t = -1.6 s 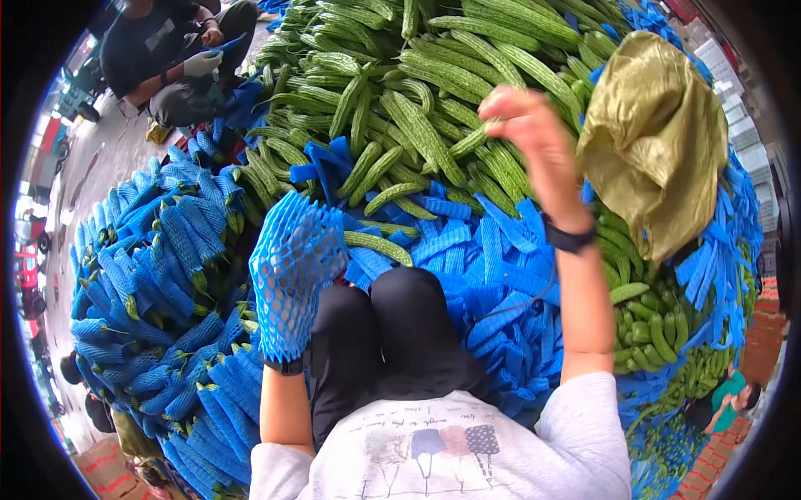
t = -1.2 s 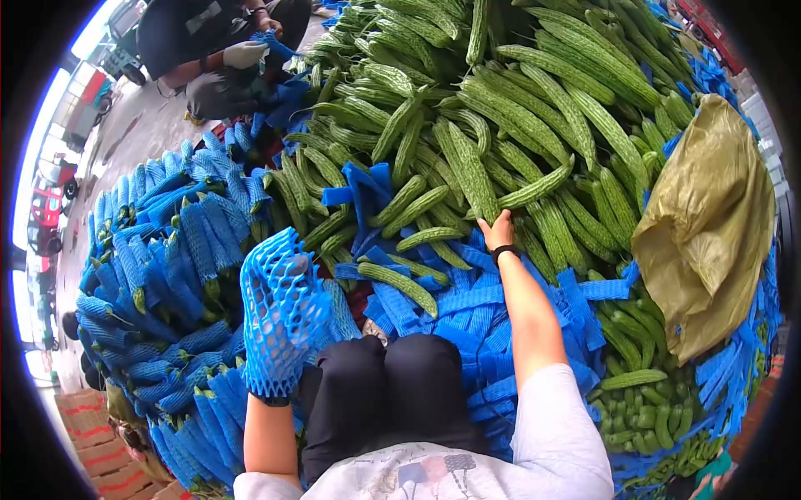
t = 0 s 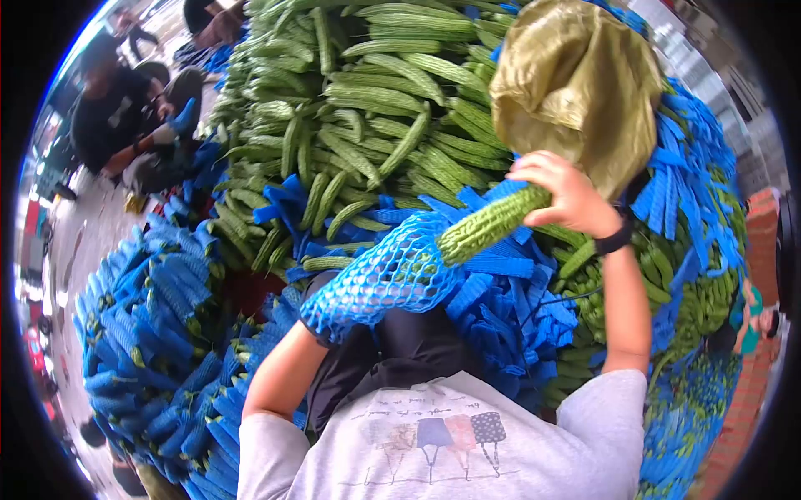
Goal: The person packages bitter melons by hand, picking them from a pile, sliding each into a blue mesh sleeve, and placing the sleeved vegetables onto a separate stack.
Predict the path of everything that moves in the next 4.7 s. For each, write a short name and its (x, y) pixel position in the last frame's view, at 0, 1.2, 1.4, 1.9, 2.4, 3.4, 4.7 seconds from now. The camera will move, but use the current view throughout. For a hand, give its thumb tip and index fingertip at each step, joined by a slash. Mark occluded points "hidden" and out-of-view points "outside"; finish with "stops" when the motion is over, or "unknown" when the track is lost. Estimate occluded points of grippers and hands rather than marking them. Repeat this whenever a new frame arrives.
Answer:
green bitter melon: (486, 227) (513, 247) (519, 261) (518, 311) (517, 322) outside hidden
blue foam mesh sleeve: (382, 275) (508, 255) (513, 268) (516, 315) (527, 332) outside hidden
left hand: (423, 265)/(419, 210) (452, 299)/(462, 275) (456, 308)/(465, 281) (449, 324)/(478, 321) (465, 343)/(496, 328) (480, 277)/(491, 265) (232, 321)/(234, 305)
right hand: (523, 225)/(518, 178) (551, 259)/(565, 265) (565, 267)/(575, 271) (561, 292)/(578, 297) (542, 370)/(588, 343) outside (522, 249)/(527, 245)

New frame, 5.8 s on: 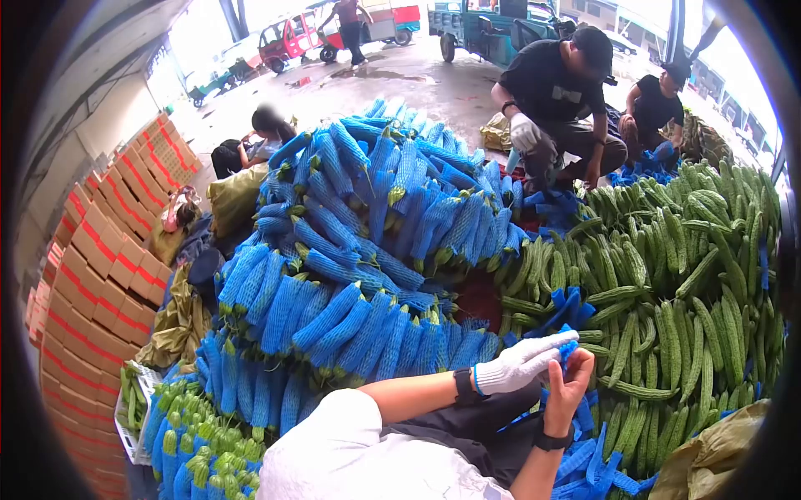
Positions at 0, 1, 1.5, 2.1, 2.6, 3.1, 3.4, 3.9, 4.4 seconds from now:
blue foam mesh sleeve: (566, 350) (561, 369) (552, 366) (557, 365) (511, 335) (489, 332) (477, 340) (503, 320) (497, 330)
green bitter melon: (652, 360) (652, 360) (652, 360) (652, 360) (652, 360) (652, 360) (652, 360) (652, 360) (629, 340)
left hand: (555, 357)/(572, 336) (534, 367)/(549, 338) (550, 415)/(562, 404) (520, 387)/(523, 391) (520, 365)/(534, 361) (501, 315)/(515, 308) (490, 306)/(504, 299) (531, 287)/(531, 291) (526, 312)/(507, 296)
right hand: (553, 361)/(570, 358) (597, 361)/(593, 358) (578, 368)/(577, 369) (497, 393)/(501, 388) (521, 384)/(528, 372) (465, 395)/(465, 386) (451, 398)/(448, 389) (593, 378)/(595, 373) (608, 375)/(625, 365)

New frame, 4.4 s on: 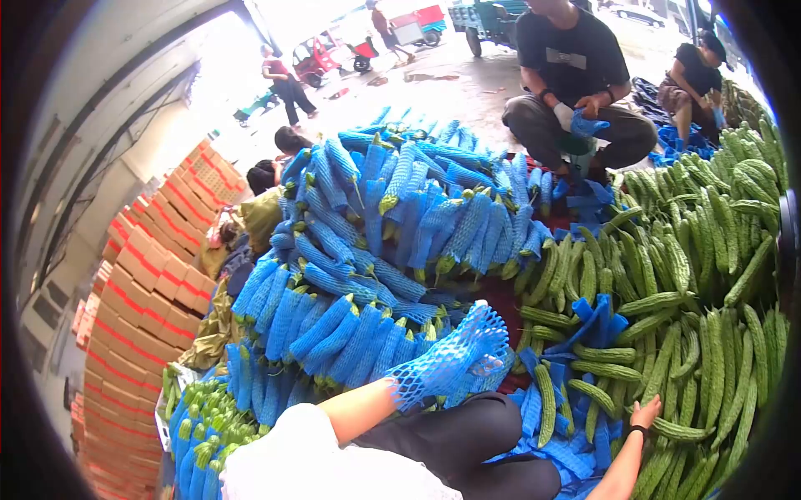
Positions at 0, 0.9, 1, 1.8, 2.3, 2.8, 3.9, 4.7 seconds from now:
blue foam mesh sleeve: (453, 359) (462, 464) (457, 462) (447, 415) (535, 379) (504, 358) (474, 412) (429, 377)
green bitter melon: (660, 367) outside outside (342, 484) outside (232, 417) (315, 479) (243, 404)
left hand: (486, 340)/(478, 316) (512, 491)/(559, 440) (504, 488)/(547, 441) (449, 439)/(473, 418) (436, 411)/(454, 378) (416, 388)/(441, 367) (431, 415)/(446, 398) (385, 344)/(399, 326)
right hand: (637, 404)/(659, 393) (594, 452)/(615, 427) (555, 446)/(589, 421) (529, 399)/(537, 406) (596, 436)/(654, 432) (412, 415)/(436, 397) (421, 409)/(424, 405) (459, 437)/(490, 412)

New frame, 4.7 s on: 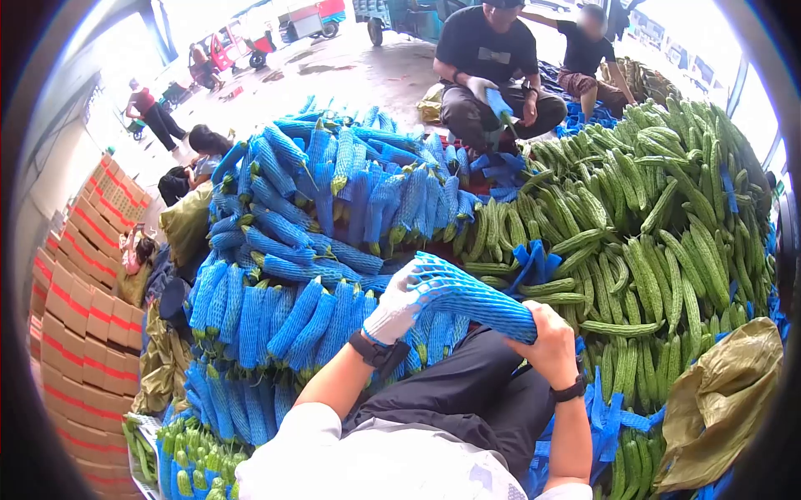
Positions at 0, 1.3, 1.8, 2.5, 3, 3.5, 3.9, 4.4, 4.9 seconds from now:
blue foam mesh sleeve: (476, 297) (480, 304) (453, 298) (265, 320) (257, 412) hidden hidden hidden hidden
green bitter melon: (478, 300) (483, 305) (453, 298) (265, 320) (257, 412) hidden hidden hidden hidden
blue foam mesh sleeve: hidden hidden hidden hidden hidden hidden hidden (591, 398) (586, 357)
left hand: (433, 282)/(436, 266) (443, 299)/(444, 284) (409, 283)/(411, 270) (273, 320)/(282, 317) (269, 418)/(251, 412) (274, 413)/(267, 414) (361, 375)/(354, 389) (498, 297)/(497, 294) (579, 360)/(585, 328)
right hand: (511, 338)/(528, 307) (530, 298)/(534, 290) (504, 323)/(508, 289) (394, 402)/(381, 397) (318, 453)/(304, 452) (524, 443)/(492, 445) (597, 380)/(601, 379) (580, 412)/(586, 408) (578, 353)/(587, 338)

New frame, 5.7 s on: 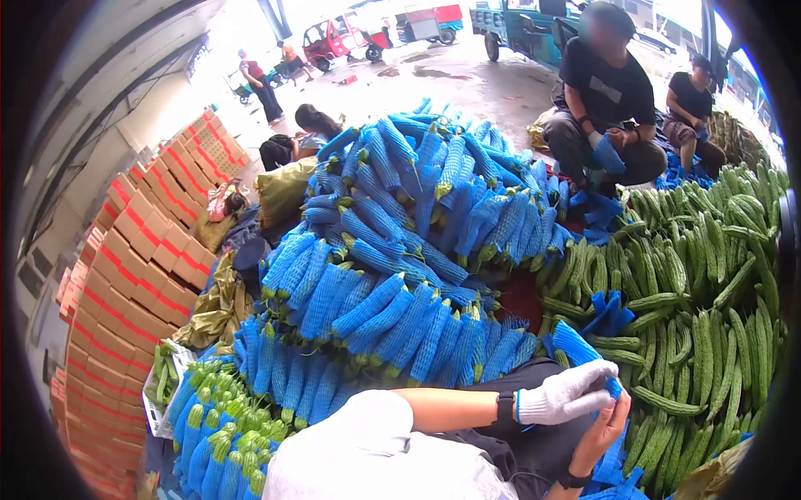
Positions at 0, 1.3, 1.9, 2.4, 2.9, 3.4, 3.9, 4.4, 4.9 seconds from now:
blue foam mesh sleeve: (583, 354) (592, 379) (583, 348) (614, 366) (627, 370) (599, 379) (543, 390) (491, 380) (546, 314)
long green bitter melon: (666, 403) (666, 403) (666, 403) (666, 403) (664, 406) (674, 416) (617, 381) (582, 329) (561, 307)
left hand: (601, 407)/(614, 373) (578, 421)/(580, 412) (584, 369)/(585, 373) (634, 343)/(645, 366) (643, 372)/(649, 345) (636, 381)/(642, 363) (582, 382)/(595, 352) (543, 364)/(556, 335) (497, 344)/(504, 327)
right hand: (611, 401)/(614, 389) (607, 381)/(608, 379) (593, 390)/(607, 373) (625, 406)/(631, 392) (672, 396)/(667, 411) (665, 427)/(682, 419) (615, 389)/(620, 370) (528, 347)/(535, 347) (637, 298)/(637, 289)

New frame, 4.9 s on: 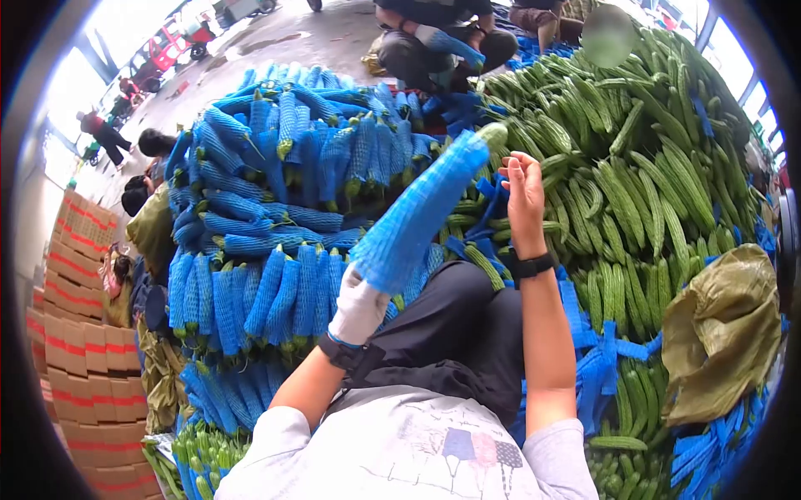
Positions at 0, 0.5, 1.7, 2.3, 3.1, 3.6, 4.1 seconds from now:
blue foam mesh sleeve: (418, 215) (414, 225) (292, 277) (187, 372) outside hidden hidden
long green bitter melon: (432, 203) (419, 220) (291, 282) (187, 373) outside hidden hidden
left hand: (381, 267)/(381, 248) (366, 268)/(374, 252) (287, 268)/(296, 263) (203, 378)/(182, 376) outside (185, 482)/(184, 489) (158, 375)/(149, 374)
right hand: (513, 161)/(510, 154) (446, 187)/(475, 153) (342, 302)/(336, 279) (424, 272)/(432, 275) (421, 270)/(431, 275) (411, 286)/(424, 283) (568, 313)/(572, 306)

